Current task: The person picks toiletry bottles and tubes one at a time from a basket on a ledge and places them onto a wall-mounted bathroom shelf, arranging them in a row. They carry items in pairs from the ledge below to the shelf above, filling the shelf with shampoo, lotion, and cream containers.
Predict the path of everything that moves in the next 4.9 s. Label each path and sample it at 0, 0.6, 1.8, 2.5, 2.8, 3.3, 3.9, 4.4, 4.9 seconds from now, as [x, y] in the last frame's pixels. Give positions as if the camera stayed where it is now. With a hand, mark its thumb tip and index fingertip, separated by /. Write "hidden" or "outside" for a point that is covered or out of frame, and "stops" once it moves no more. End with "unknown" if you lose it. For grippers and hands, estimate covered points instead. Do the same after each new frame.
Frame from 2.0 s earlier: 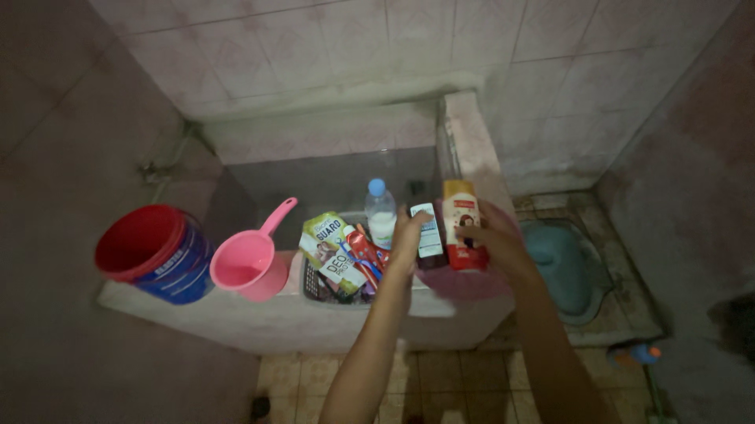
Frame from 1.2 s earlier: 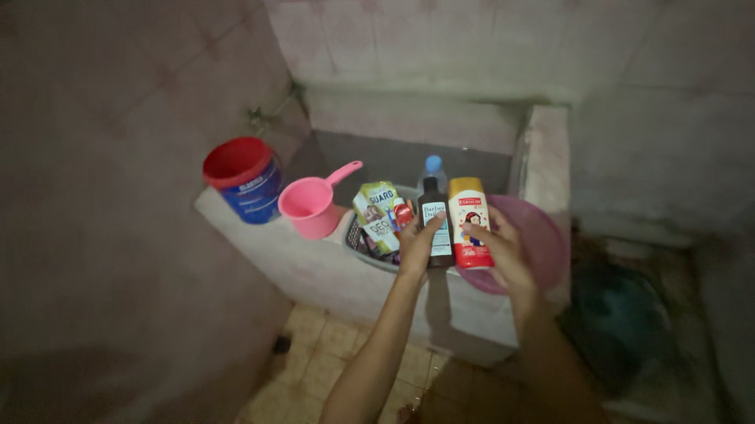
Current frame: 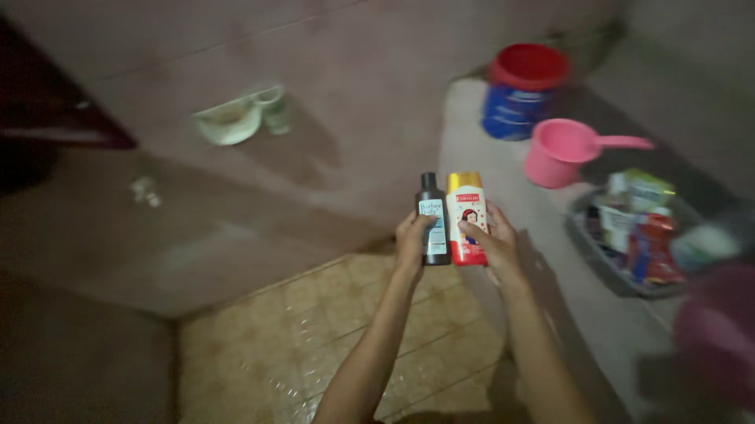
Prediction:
dark brown Barber Daily bottle: [432, 223] [255, 239] [11, 293] outside outside outside outside outside outside
red and white Eskulin bottle with gold cap: [468, 219] [278, 226] [39, 263] outside outside outside outside outside outside
left hand: [431, 218]/[436, 208] [251, 235]/[256, 224] [1, 292]/[3, 283] outside outside outside outside outside outside
right hand: [461, 224]/[473, 199] [270, 233]/[278, 210] [27, 270]/[27, 250] outside outside outside outside outside outside

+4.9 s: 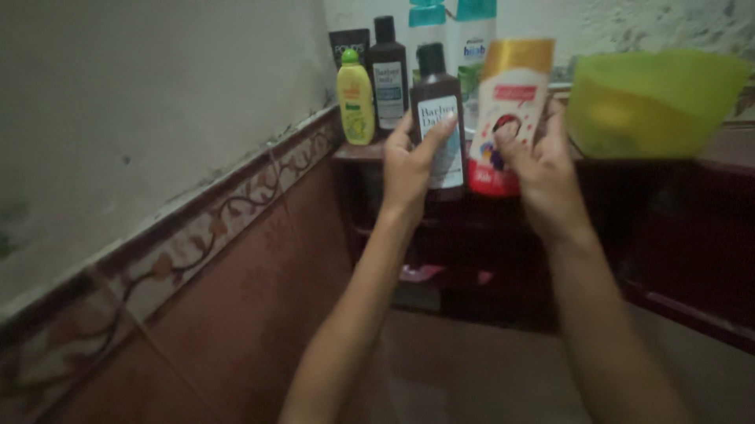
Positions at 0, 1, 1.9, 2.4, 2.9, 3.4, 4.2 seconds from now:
dark brown Barber Daily bottle: [438, 124] [424, 94] [424, 100] [415, 83] [383, 78] stops
red and white Eskulin bottle with gold cap: [510, 118] [525, 73] [524, 73] stops
left hand: [447, 120]/[446, 102] [435, 91]/[432, 69] [434, 97]/[434, 80] [424, 86]/[423, 65] [388, 83]/[373, 56] [368, 117]/[352, 92] [372, 123]/[362, 105]
right hand: [499, 129]/[520, 93] [524, 80]/[536, 50] [522, 90]/[579, 39] [433, 132]/[433, 110] [399, 122]/[404, 95] [389, 119]/[403, 101] [388, 125]/[406, 101]

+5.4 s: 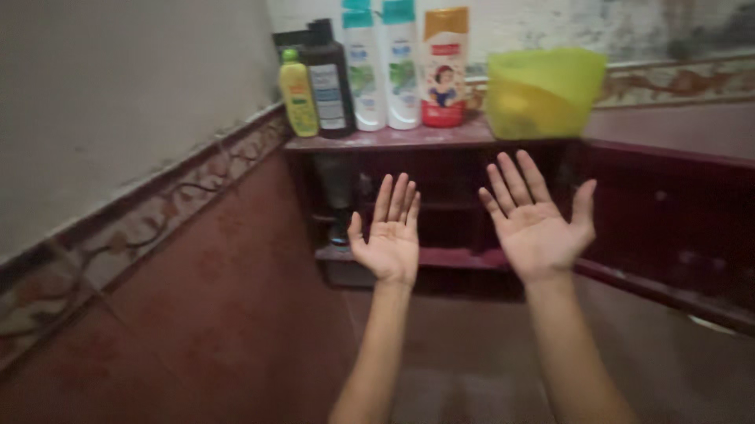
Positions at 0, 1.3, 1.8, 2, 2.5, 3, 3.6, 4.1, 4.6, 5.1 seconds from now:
left hand: [353, 212]/[390, 176] outside outside outside unknown

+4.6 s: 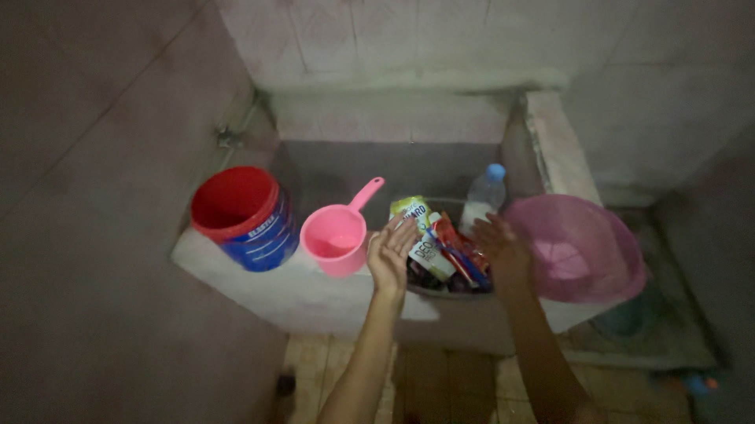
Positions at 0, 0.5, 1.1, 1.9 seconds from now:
clear plastic bottle with blue cap: [483, 203] [483, 203] [484, 202] [479, 185]
left hand: [382, 229]/[400, 214] [456, 206]/[460, 195] [467, 213]/[472, 193] [420, 240]/[399, 228]
right hand: [507, 230]/[490, 217] [482, 218]/[499, 196] [478, 207]/[498, 183] [475, 188]/[490, 163]

